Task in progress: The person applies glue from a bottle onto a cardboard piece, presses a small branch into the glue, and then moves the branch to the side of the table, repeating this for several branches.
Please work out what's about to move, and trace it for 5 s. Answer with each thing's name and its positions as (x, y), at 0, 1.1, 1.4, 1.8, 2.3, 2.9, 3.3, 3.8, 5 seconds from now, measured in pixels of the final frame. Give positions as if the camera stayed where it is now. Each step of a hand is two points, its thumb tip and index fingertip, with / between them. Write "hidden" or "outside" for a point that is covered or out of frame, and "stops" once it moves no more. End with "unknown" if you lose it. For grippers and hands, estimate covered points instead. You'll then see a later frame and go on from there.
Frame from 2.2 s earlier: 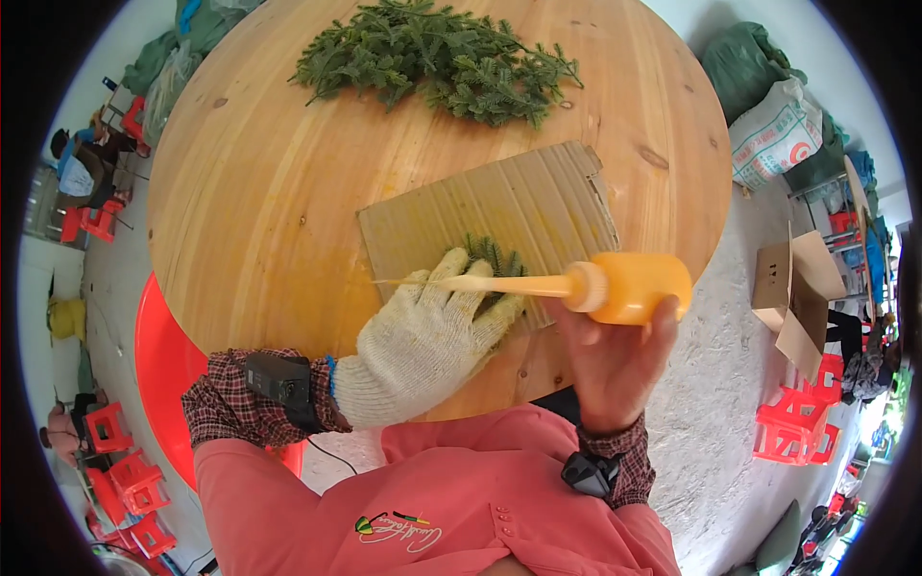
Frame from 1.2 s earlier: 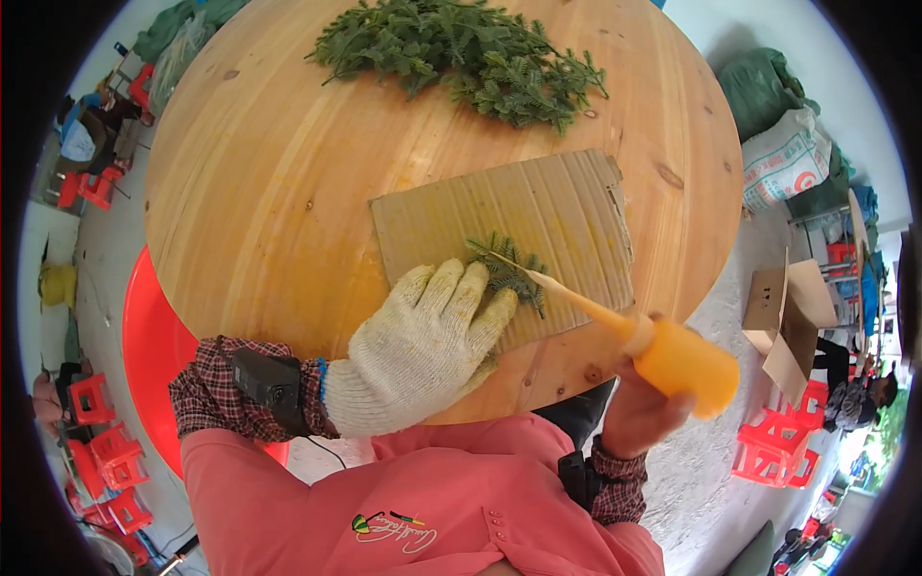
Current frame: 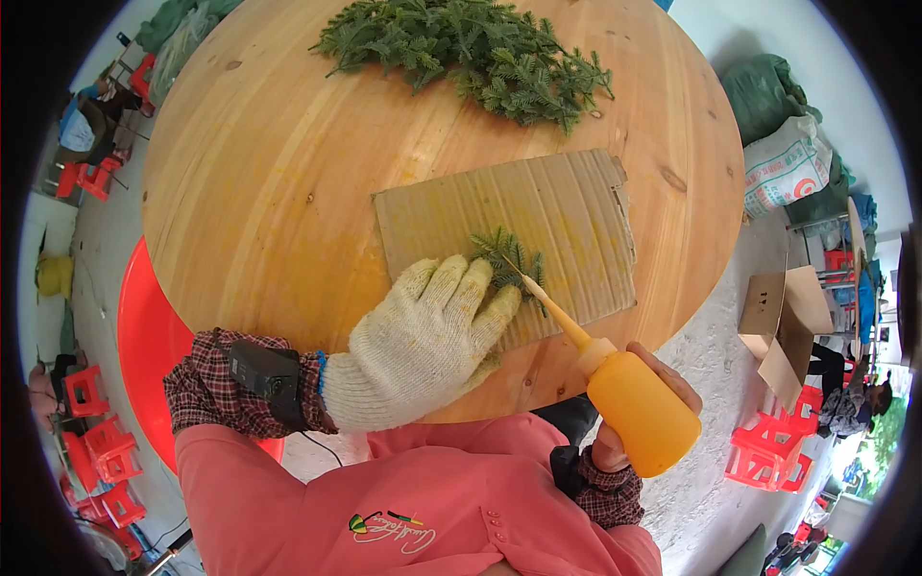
orange glue bottle: (634, 405) (632, 401) (636, 405) (642, 427) (651, 446) (703, 433) (697, 300) (657, 276) (644, 276)
small green fir sprig: hidden (510, 264) (510, 263) (511, 264) (513, 265) (515, 265) (519, 277) (297, 256) (297, 256)
right hand: (613, 439)/(641, 353) (600, 436)/(645, 347) (603, 438)/(648, 352) (600, 463)/(661, 374) (610, 488)/(675, 397) (680, 457)/(714, 385) (725, 329)/(707, 281) (688, 296)/(662, 258) (671, 285)/(642, 254)

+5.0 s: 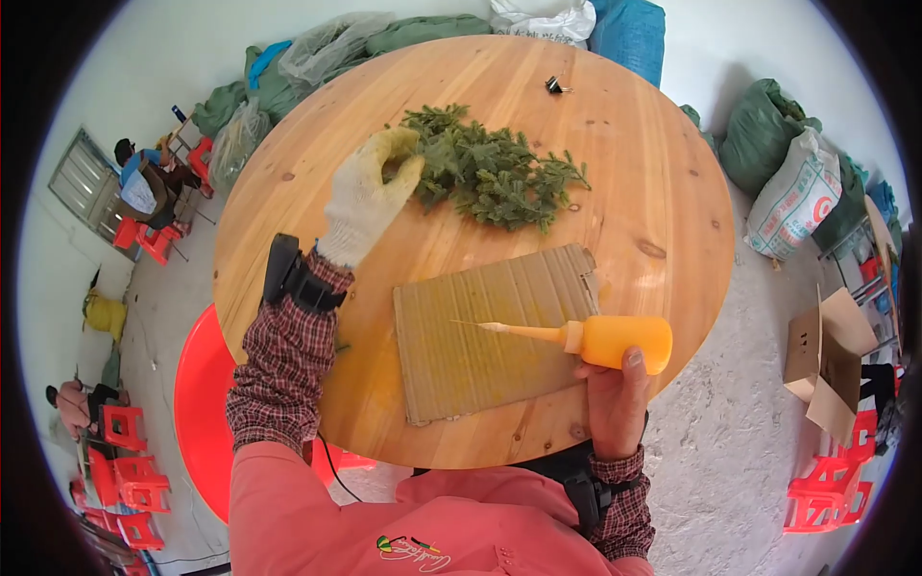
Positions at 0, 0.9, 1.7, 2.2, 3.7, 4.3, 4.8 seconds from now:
orange glue bottle: (615, 341) (632, 340) (633, 340) (631, 339) (649, 350) stops
small green fir sprig: (408, 156) (459, 347) (458, 341) (468, 343) (466, 347) (448, 341) (419, 329)
left hand: (416, 163)/(411, 143) (445, 339)/(454, 320) (399, 345)/(402, 329) (454, 358)/(464, 324) (438, 350)/(445, 339) (420, 348)/(427, 327) (388, 335)/(406, 295)
right hand: (639, 345)/(614, 322) (659, 348)/(631, 322) (658, 350)/(636, 320) (658, 354)/(640, 319) (675, 371)/(658, 331) stops

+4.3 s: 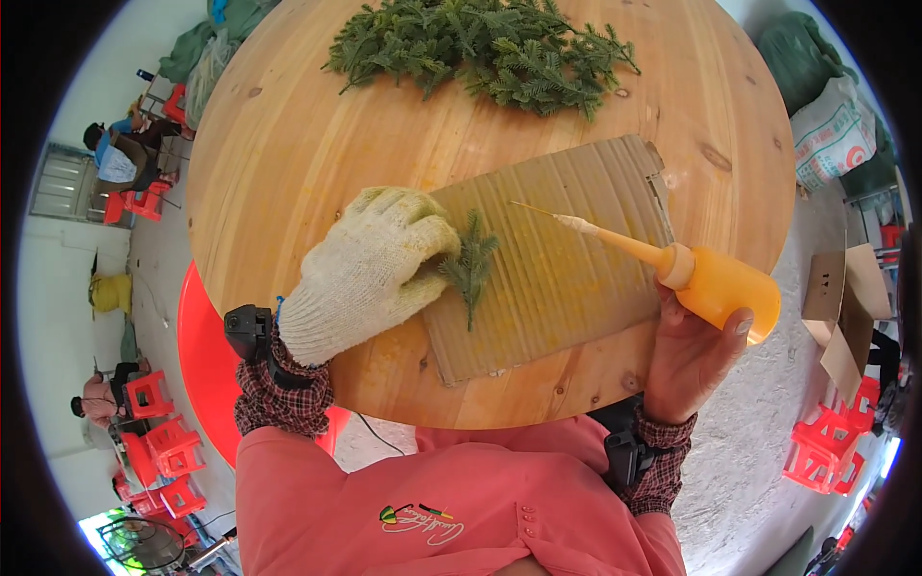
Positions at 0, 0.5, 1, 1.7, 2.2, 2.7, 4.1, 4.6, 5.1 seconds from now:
small green fir sprig: (471, 265) (433, 252) (458, 264) (511, 266) (491, 259) (520, 281) (525, 275) (521, 278) (515, 277)
left hand: (436, 277)/(443, 248) (392, 263)/(410, 207) (405, 269)/(428, 214) (467, 297)/(473, 214) (481, 295)/(480, 254) (489, 288)/(498, 264) (484, 303)/(494, 271) (489, 284)/(531, 268) (488, 297)/(495, 268)

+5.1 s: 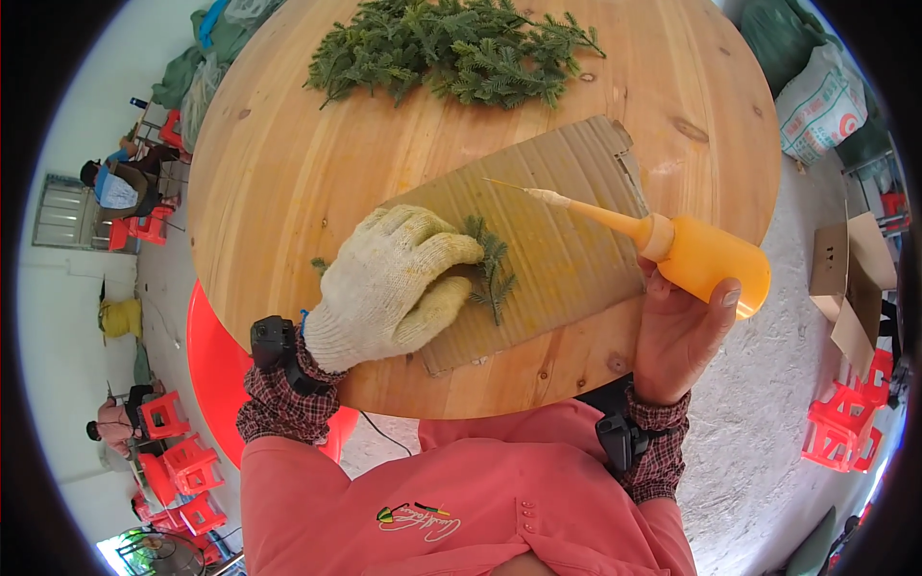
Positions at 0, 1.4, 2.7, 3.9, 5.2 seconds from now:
orange glue bottle: (706, 261) (721, 382) (619, 425) (638, 451) (671, 466)
small green fir sprig: (490, 266) (539, 254) (561, 252) (556, 253) (544, 253)
left hand: (465, 287)/(469, 259) (512, 302)/(503, 209) (528, 298)/(511, 207) (521, 296)/(510, 207) (512, 298)/(506, 205)
right hand: (738, 289)/(713, 234) (690, 422)/(720, 326) (543, 462)/(680, 383) (558, 466)/(695, 419) (583, 471)/(713, 420)

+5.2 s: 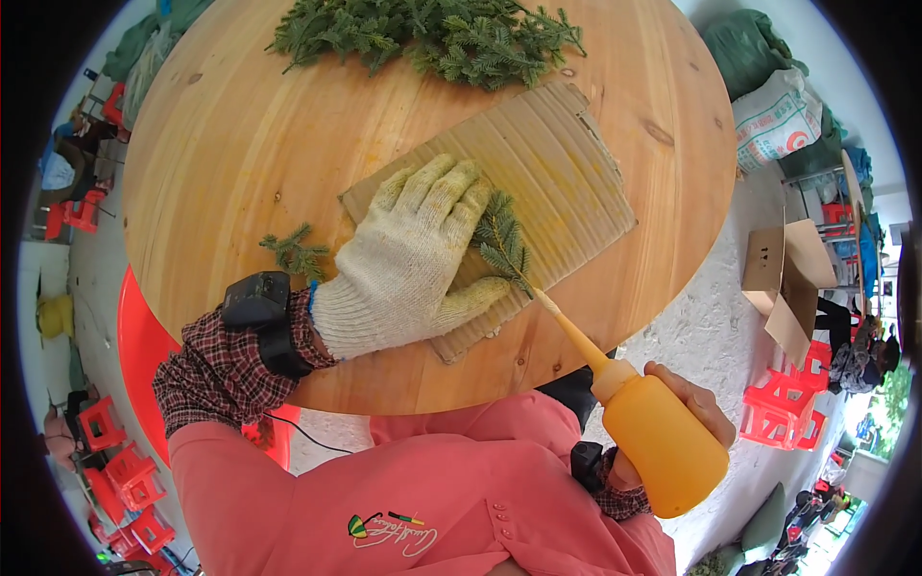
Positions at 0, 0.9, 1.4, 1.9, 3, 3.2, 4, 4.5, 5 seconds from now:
orange glue bottle: (658, 436) (678, 420) (678, 418) (699, 263) (662, 224) (661, 227) (667, 230) (669, 231) (685, 275)
small green fir sprig: (500, 239) hidden hidden (499, 246) (291, 192) stops
small green fir sprig: hidden hidden hidden hidden (289, 60) (289, 62) (460, 230) (464, 218) (480, 223)
right hand: (568, 453)/(693, 391) (650, 472)/(694, 364) (648, 464)/(699, 365) (734, 288)/(710, 243) (702, 242)/(664, 207) (701, 242)/(664, 207) (703, 245)/(674, 212) (706, 248)/(675, 212) (709, 307)/(682, 251)

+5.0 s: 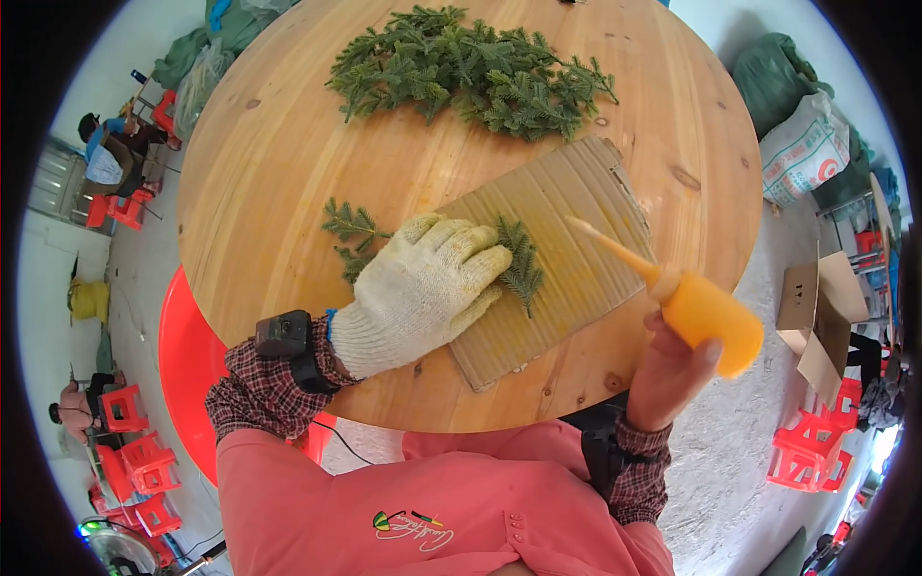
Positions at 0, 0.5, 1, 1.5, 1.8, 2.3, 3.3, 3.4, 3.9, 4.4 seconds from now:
orange glue bottle: (706, 315) (653, 414) (638, 402) (644, 407) (636, 396) (643, 405) (665, 439) (667, 440) (744, 377) (686, 268)
right hand: (726, 345)/(705, 292) (579, 440)/(672, 352) (575, 439)/(669, 351) (573, 438)/(675, 359) (578, 423)/(674, 345) (574, 442)/(674, 354) (602, 489)/(670, 382) (612, 499)/(673, 386) (759, 408)/(745, 340) (718, 282)/(688, 250)

